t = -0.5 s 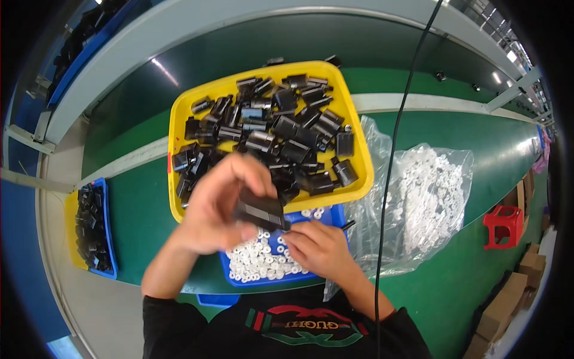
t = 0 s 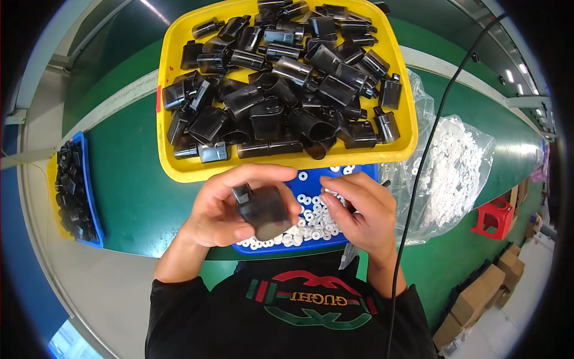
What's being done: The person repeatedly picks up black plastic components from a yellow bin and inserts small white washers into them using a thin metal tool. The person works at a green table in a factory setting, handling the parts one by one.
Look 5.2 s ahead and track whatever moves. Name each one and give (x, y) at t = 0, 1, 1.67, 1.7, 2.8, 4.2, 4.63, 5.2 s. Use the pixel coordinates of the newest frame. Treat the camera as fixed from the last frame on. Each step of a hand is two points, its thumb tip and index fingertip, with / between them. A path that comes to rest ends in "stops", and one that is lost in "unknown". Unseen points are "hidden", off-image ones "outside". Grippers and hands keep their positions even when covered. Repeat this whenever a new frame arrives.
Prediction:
black plastic component: (265, 211) (295, 222) (284, 219) (283, 220) (292, 216) (135, 34) (188, 10) outside
thin black tool: (385, 185) (379, 197) (333, 230) (329, 230) hidden (344, 183) (346, 184) (348, 186)
left hand: (247, 242)/(290, 180) (299, 243)/(300, 212) (300, 231)/(304, 208) (300, 229)/(305, 208) (310, 230)/(295, 205) (148, 39)/(137, 33) (178, 15)/(175, 9) (206, 128)/(193, 77)
right hand: (324, 197)/(326, 181) (301, 244)/(307, 203) (384, 288)/(372, 289) (384, 291)/(379, 297) (289, 250)/(320, 259) (283, 194)/(279, 181) (280, 195)/(278, 186) (290, 203)/(283, 189)

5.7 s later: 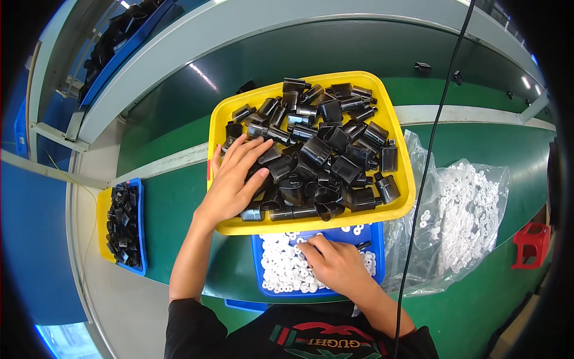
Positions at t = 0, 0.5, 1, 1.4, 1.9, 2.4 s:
black plastic component: (258, 178) (232, 179) (253, 248) (274, 254) (285, 262) (290, 267)
thin black tool: (363, 245) (365, 245) (358, 256) (349, 269) (333, 290) (324, 281)
left hand: (267, 175)/(268, 145) (235, 201)/(232, 154) (272, 269)/(258, 224) (286, 264)/(277, 230) (284, 275)/(284, 230) (281, 276)/(288, 232)
right hand: (313, 258)/(306, 246) (314, 256)/(307, 243) (323, 250)/(313, 236) (325, 245)/(317, 234) (307, 273)/(294, 256) (293, 278)/(288, 250)

